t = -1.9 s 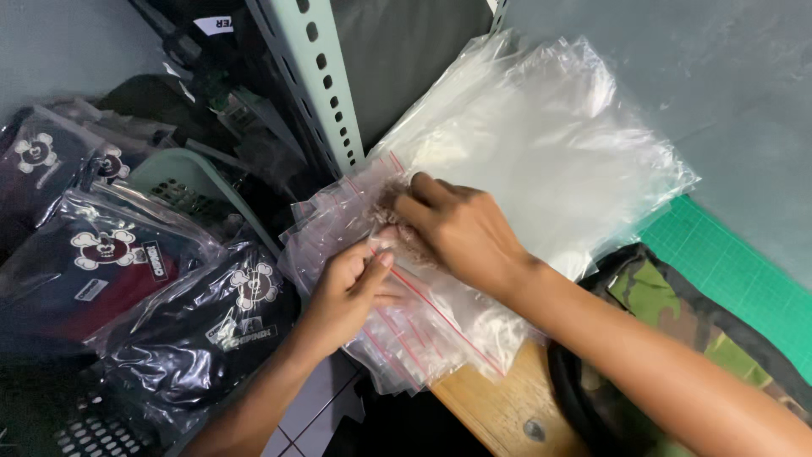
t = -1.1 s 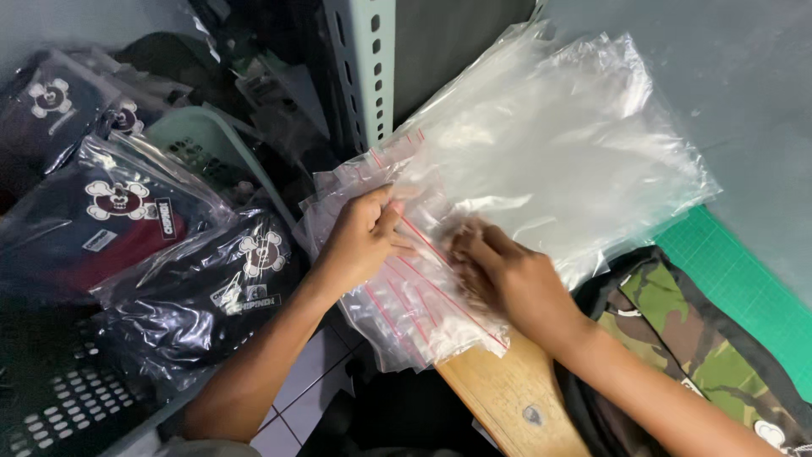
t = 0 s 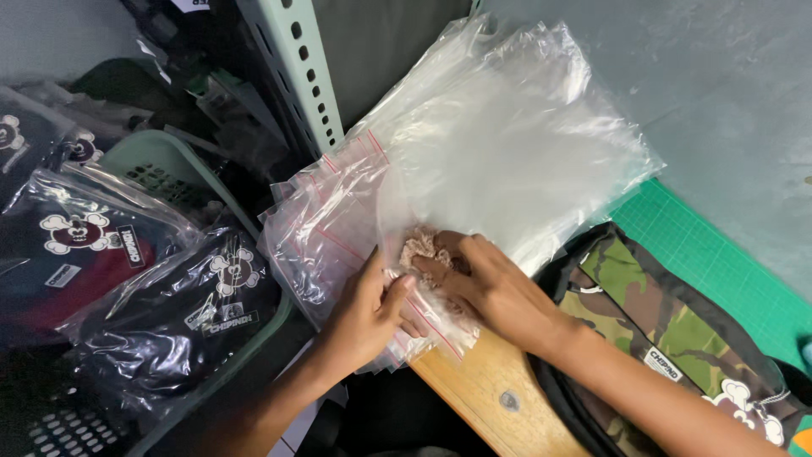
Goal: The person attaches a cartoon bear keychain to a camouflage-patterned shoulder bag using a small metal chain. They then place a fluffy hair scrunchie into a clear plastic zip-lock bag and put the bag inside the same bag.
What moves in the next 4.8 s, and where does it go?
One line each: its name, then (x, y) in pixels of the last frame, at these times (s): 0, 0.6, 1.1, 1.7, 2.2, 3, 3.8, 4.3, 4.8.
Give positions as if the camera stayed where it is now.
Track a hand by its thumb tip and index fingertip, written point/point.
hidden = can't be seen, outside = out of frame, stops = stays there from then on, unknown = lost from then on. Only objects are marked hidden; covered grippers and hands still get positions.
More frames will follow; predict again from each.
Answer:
fluffy pinkish-brown cloth: (426, 255) (533, 139) (477, 140) (425, 151) (424, 188) (486, 204) (798, 158) (480, 244) (473, 205)
clear zip-lock bag with red seal: (495, 184) (457, 228) (453, 221) (469, 232) (458, 209) (451, 216) (515, 203) (512, 202) (423, 180)
left hand: (415, 280)/(406, 232) (389, 292)/(384, 244) (387, 301)/(367, 235) (383, 306)/(354, 233) (376, 278)/(359, 214) (369, 283)/(353, 225) (451, 308)/(496, 304) (406, 318)/(459, 311) (400, 249)/(419, 229)
right hand: (428, 284)/(418, 262) (542, 173)/(531, 110) (474, 156)/(458, 130) (422, 166)/(406, 142) (426, 203)/(398, 175) (482, 208)/(503, 220) outside/(808, 132) (492, 253)/(471, 214) (486, 231)/(469, 186)

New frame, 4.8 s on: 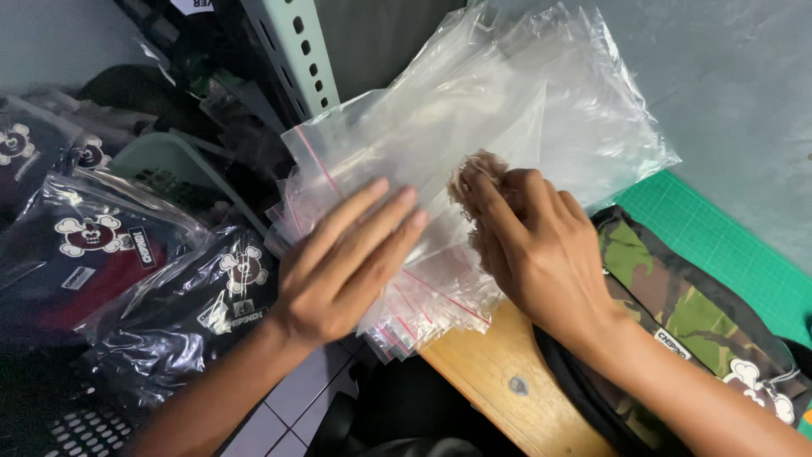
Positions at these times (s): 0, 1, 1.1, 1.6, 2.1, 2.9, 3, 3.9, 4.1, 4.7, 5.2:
fluffy pinkish-brown cloth: (475, 190) (388, 175) (386, 208) (455, 128) (559, 127) (439, 237) (506, 198) (569, 102) (733, 48) (498, 169) (405, 212)
clear zip-lock bag with red seal: (425, 165) (485, 172) (485, 172) (464, 187) (475, 194) (491, 171) (489, 175) (499, 188) (522, 172) (491, 212) (511, 180)
left hand: (404, 233)/(422, 213) (391, 266)/(405, 252) (384, 266)/(398, 256) (371, 259)/(387, 235) (376, 280)/(389, 264) (389, 256)/(395, 239) (386, 260)/(393, 244) (422, 279)/(426, 268) (400, 136)/(425, 167) (353, 241)/(356, 225) (363, 205)/(371, 192)
right hand: (488, 215)/(470, 171) (407, 191)/(406, 188) (388, 227)/(379, 210) (459, 149)/(450, 100) (574, 130)/(555, 101) (440, 256)/(439, 251) (503, 214)/(499, 202) (581, 100)/(557, 79) (794, 5)/outside (493, 175)/(491, 159) (411, 205)/(403, 190)

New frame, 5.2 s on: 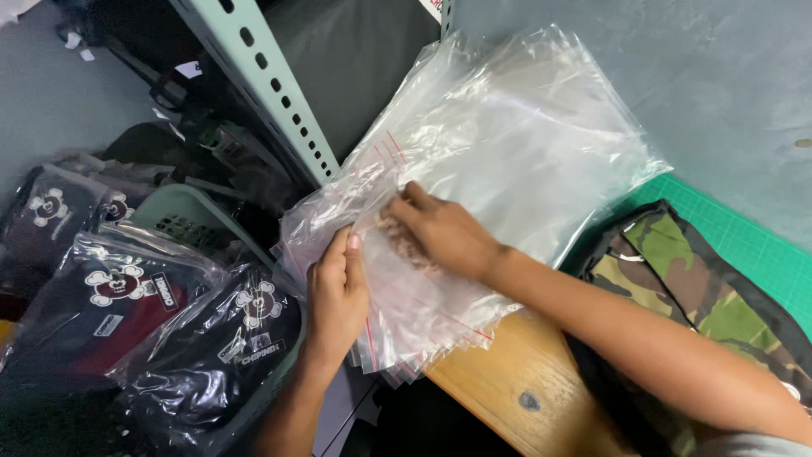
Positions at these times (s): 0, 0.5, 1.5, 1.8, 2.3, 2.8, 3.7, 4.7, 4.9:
fluffy pinkish-brown cloth: (401, 236) (399, 228) (447, 174) (408, 197) (557, 101) (621, 173) stops
clear zip-lock bag with red seal: (495, 197) (476, 175) (488, 175) (497, 182) (458, 211) (489, 218) (612, 286) (636, 238) (649, 220)
camouflage shoulder bag with bear tag: (679, 311) (679, 311) (679, 311) (679, 311) (679, 311) (679, 311) (679, 311) (711, 400) outside
left hand: (356, 235)/(364, 222) (318, 215)/(330, 201) (369, 229)/(360, 209) (347, 240)/(361, 237) (316, 252)/(331, 276) (448, 233)/(424, 185) (546, 297)/(600, 306) (545, 275)/(614, 211) (555, 252)/(619, 188)
right hand: (403, 230)/(395, 217) (405, 248)/(407, 232) (447, 198)/(443, 175) (418, 204)/(401, 188) (579, 121)/(546, 95) (505, 260)/(506, 249) (650, 325)/(656, 338) (744, 311)/(703, 314) (741, 397)/(700, 398)

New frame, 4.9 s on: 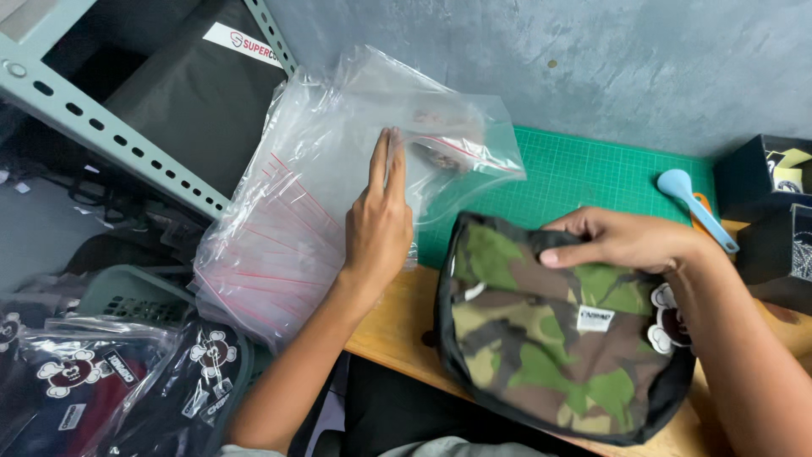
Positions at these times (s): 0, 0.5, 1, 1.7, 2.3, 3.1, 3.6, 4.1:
clear zip-lock bag with red seal: (438, 155) (415, 165) (397, 168) (385, 168) (408, 166) (392, 179) (367, 172) (368, 179)
camouflage shoulder bag with bear tag: (565, 328) (518, 279) (493, 261) (484, 256) (475, 242) (473, 244) (431, 217) (434, 228)
left hand: (389, 205)/(399, 137) (398, 257)/(427, 234) (382, 276)/(412, 258) (400, 274)/(395, 259) (416, 287)/(400, 275) (392, 272)/(378, 261) (399, 275)/(401, 269) (426, 294)/(394, 268)
right hand: (543, 262)/(531, 278) (508, 204)/(511, 214) (481, 189)/(482, 177) (475, 205)/(476, 193) (475, 187)/(476, 174) (414, 340)/(436, 291) (411, 272)/(414, 258) (494, 229)/(454, 173)

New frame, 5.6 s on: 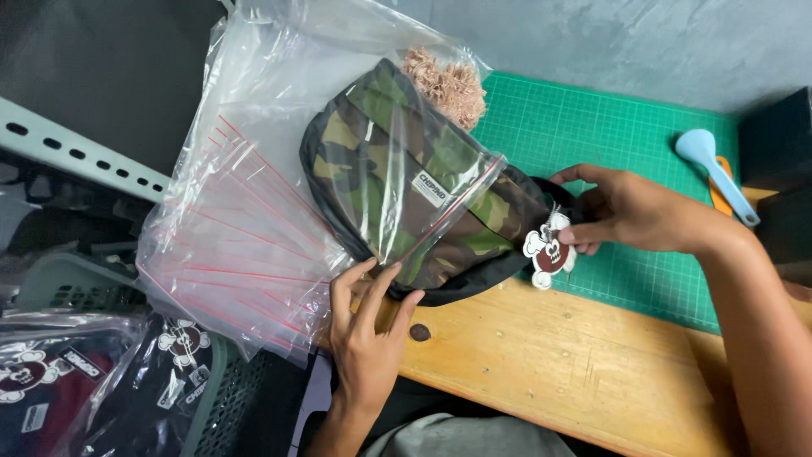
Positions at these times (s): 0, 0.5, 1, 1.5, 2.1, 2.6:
clear zip-lock bag with red seal: (387, 152) (381, 142) (364, 136) (382, 124) (388, 128) (443, 155)
camouflage shoulder bag with bear tag: (425, 190) (409, 186) (407, 194) (420, 165) (416, 168) (468, 190)
left hand: (419, 292)/(398, 270) (470, 239)/(475, 209) (482, 165)/(482, 143) (516, 162)/(517, 168) (378, 242)/(375, 240) (467, 280)/(461, 296)
right hand: (563, 236)/(547, 190) (532, 203)/(526, 153) (506, 226)/(493, 189) (509, 199)/(501, 167) (501, 199)/(507, 145) (566, 248)/(582, 146)

